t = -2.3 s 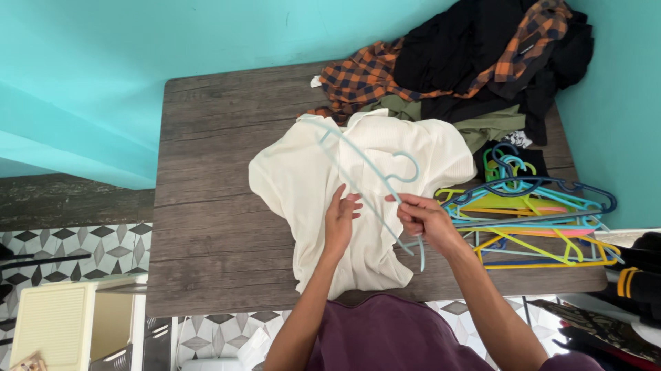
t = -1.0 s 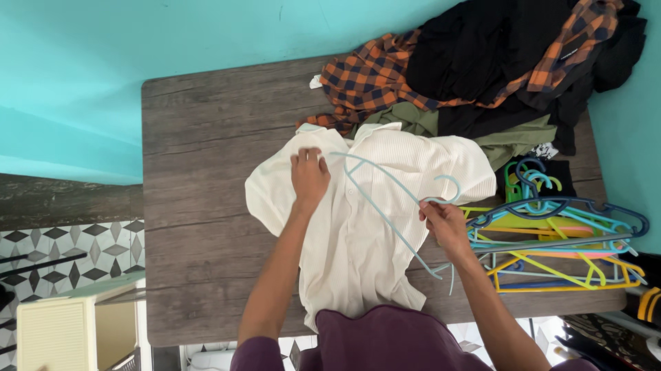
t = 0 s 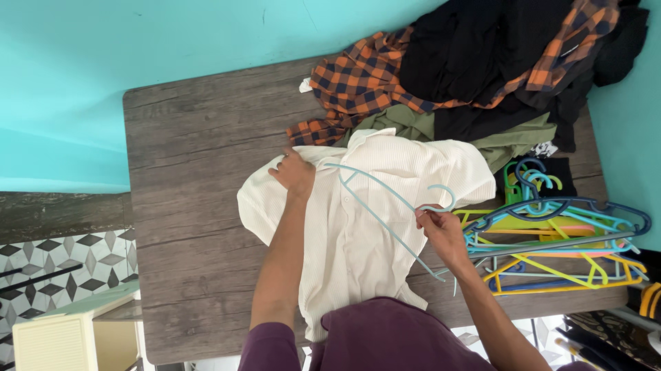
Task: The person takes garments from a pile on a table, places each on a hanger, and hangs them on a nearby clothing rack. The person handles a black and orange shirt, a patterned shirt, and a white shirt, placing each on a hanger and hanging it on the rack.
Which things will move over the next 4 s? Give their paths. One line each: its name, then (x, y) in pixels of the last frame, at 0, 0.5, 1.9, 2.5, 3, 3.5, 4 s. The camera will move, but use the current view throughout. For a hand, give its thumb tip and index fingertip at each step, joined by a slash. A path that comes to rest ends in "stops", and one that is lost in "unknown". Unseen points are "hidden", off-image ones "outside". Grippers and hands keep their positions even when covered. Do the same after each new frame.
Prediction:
white collared shirt: (359, 218) (360, 222) (368, 267) (372, 275) (372, 277) (366, 265) (365, 249)
pale blue plastic hanger: (395, 208) (403, 216) (419, 257) (397, 240) (382, 247) (349, 209) (347, 210)
left hand: (304, 166)/(288, 149) (325, 212)/(312, 194) (330, 226)/(328, 221) (392, 265)/(389, 259) (369, 260)/(365, 248) (332, 230)/(326, 219) (328, 229)/(322, 220)
right hand: (418, 213)/(415, 216) (430, 225)/(428, 223) (428, 263)/(434, 255) (396, 243)/(392, 224) (393, 255)/(388, 233) (423, 210)/(425, 203) (391, 185)/(397, 173)

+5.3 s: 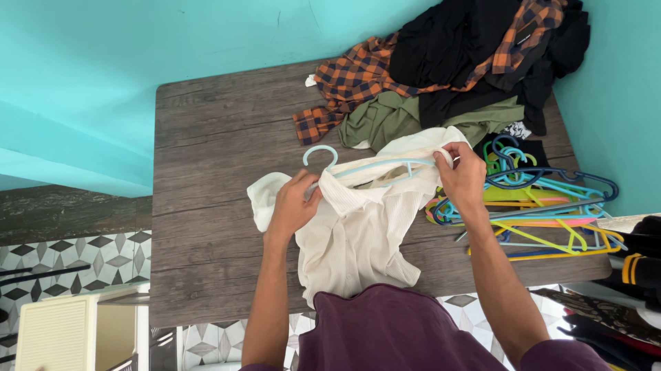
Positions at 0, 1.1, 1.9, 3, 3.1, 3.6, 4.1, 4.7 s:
white collared shirt: (357, 218) (358, 219) (355, 220) (354, 222) (354, 220) (355, 223) (353, 200) (354, 190)
pale blue plastic hanger: (339, 175) (349, 182) (354, 178) (370, 167) (366, 164) (361, 167) (328, 141) (307, 135)
left hand: (320, 190)/(320, 179) (340, 197)/(343, 183) (330, 188)/(336, 179) (302, 187)/(308, 177) (298, 185)/(302, 175) (302, 193)/(308, 183) (280, 182)/(285, 170) (265, 179)/(268, 164)
right hand: (436, 154)/(445, 150) (413, 157)/(422, 146) (390, 188)/(396, 162) (408, 173)/(412, 160) (417, 168)/(419, 158) (417, 164)/(421, 154) (425, 150)/(446, 122) (408, 171)/(437, 144)

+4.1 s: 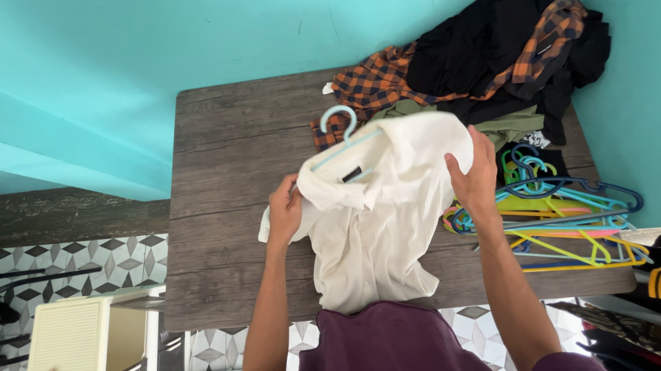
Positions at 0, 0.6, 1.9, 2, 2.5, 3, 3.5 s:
white collared shirt: (374, 206) (371, 196) (349, 210) (348, 210) (349, 203) (349, 206) (353, 213)
pale blue plastic hanger: (349, 147) (327, 141) (308, 164) (307, 164) (304, 165) (304, 171) (315, 181)
left hand: (300, 188)/(306, 175) (286, 184)/(288, 170) (291, 211)/(292, 203) (290, 211)/(291, 203) (288, 212)/(289, 204) (293, 217)/(295, 208) (309, 236)/(307, 221)
right hand: (447, 158)/(469, 130) (425, 179)/(455, 152) (356, 283)/(357, 231) (360, 277)/(358, 235) (381, 241)/(384, 212) (377, 250)/(382, 213) (372, 255)/(377, 219)

